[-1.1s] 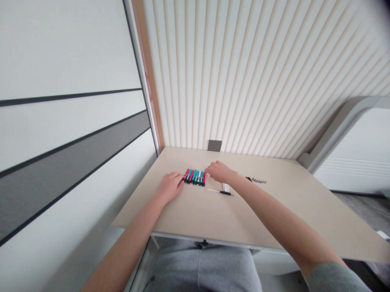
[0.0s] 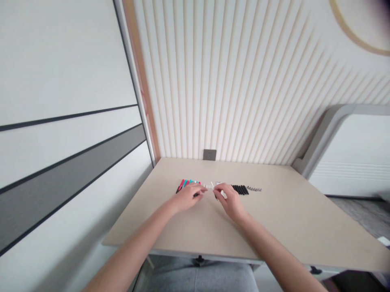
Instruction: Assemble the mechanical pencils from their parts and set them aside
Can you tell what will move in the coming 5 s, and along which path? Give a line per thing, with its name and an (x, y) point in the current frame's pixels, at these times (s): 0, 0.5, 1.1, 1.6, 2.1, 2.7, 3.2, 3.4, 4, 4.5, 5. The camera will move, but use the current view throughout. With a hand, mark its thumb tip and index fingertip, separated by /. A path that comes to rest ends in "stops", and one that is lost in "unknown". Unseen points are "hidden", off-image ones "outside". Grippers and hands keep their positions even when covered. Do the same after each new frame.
black pencil grip section: (197, 194) (207, 193) stops
thin white refill tube: (210, 189) (230, 180) (222, 192) stops
right hand: (215, 193)/(214, 193) (227, 184)/(226, 187) (225, 193)/(222, 193) (225, 198)/(222, 197) (225, 200)/(221, 198) (226, 198)/(221, 195) (227, 198)/(222, 195) (225, 199)/(222, 196) stops

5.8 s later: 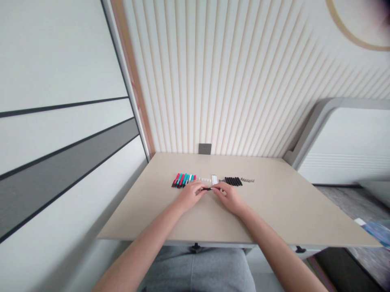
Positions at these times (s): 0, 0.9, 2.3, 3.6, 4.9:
right hand: (214, 190)/(211, 190) (216, 189)/(212, 188) (214, 191)/(215, 195) (249, 172)/(246, 171) (235, 185)/(231, 177)

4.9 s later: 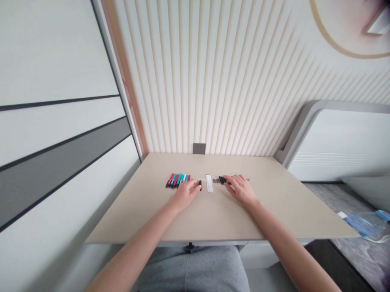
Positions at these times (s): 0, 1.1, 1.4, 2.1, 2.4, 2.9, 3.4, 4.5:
black pencil grip section: (200, 185) (192, 194) stops
black pencil grip section: (223, 179) (229, 181) (222, 179) (218, 180) (215, 183) (214, 183) (216, 181) (219, 181)
left hand: (201, 187)/(202, 188) (197, 191)/(198, 191) (195, 196)/(194, 197) stops
right hand: (228, 184)/(225, 177) (225, 181)/(222, 171) (222, 183)/(220, 174) (221, 184)/(217, 179) (219, 185)/(216, 182) (218, 186)/(216, 184) (220, 184)/(218, 181) (219, 183)/(219, 183)

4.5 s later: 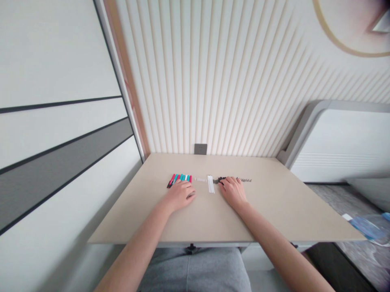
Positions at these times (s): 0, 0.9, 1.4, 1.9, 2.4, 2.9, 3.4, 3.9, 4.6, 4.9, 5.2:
left hand: (194, 196)/(193, 195) (203, 196)/(202, 197) (211, 197)/(215, 190) (214, 201)/(217, 192) (213, 200)/(215, 193) (214, 201)/(217, 192) (214, 201)/(216, 193) (213, 201)/(216, 193) (213, 201)/(215, 193) (188, 180)/(192, 175) (170, 175)/(171, 171)
right hand: (221, 183)/(221, 183) (207, 199)/(206, 196) (219, 182)/(217, 182) (217, 181)/(217, 181) (216, 183)/(216, 182) (218, 183)/(215, 183) (221, 183)/(219, 182) (222, 183)/(219, 182) (237, 179)/(233, 176) stops

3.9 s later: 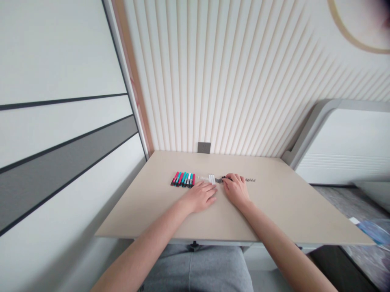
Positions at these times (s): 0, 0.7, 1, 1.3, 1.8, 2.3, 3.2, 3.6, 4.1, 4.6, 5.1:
left hand: (217, 199)/(219, 192) (216, 199)/(219, 192) (192, 178)/(196, 173) (173, 172)/(174, 168) (178, 175)/(178, 171) (179, 176)/(182, 174) (185, 181)/(186, 180) (188, 184)/(189, 182) (190, 183)/(189, 183) (188, 184)/(189, 184) (187, 182)/(187, 186)
right hand: (226, 182)/(223, 181) (241, 178)/(236, 175) (245, 177)/(240, 173) (243, 177)/(238, 175) (243, 176)/(238, 175) (241, 178)/(236, 177) (241, 179)/(236, 178) (240, 180)/(235, 179) (235, 181)/(230, 180) (209, 179)/(207, 178) (210, 178)/(208, 179)

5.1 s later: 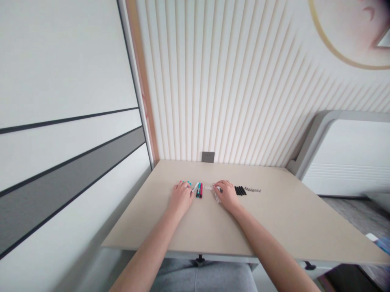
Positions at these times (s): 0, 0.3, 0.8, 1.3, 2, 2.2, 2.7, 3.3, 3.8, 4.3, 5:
white pencil barrel with black clip: (195, 188) (195, 182) (207, 186) (208, 187) (207, 197) (206, 195) (201, 186) (203, 192) (205, 194) stops
thin white refill tube: hidden hidden hidden hidden hidden hidden (220, 193) (220, 193) (219, 192) (219, 189) (223, 184)
left hand: (192, 192)/(192, 195) (190, 186)/(191, 187) (199, 188)/(201, 187) (199, 189)/(202, 188) (207, 202)/(208, 200) (206, 199)/(207, 198) (202, 191)/(202, 190) (204, 196)/(202, 198) stops
right hand: (215, 187)/(213, 188) (222, 185)/(219, 183) (218, 188)/(215, 187) (217, 188)/(213, 187) (210, 199)/(208, 196) (211, 198)/(209, 190) (224, 192)/(223, 196) (224, 194)/(223, 197) (224, 193)/(224, 196) (224, 191)/(223, 194) (225, 182)/(224, 182)

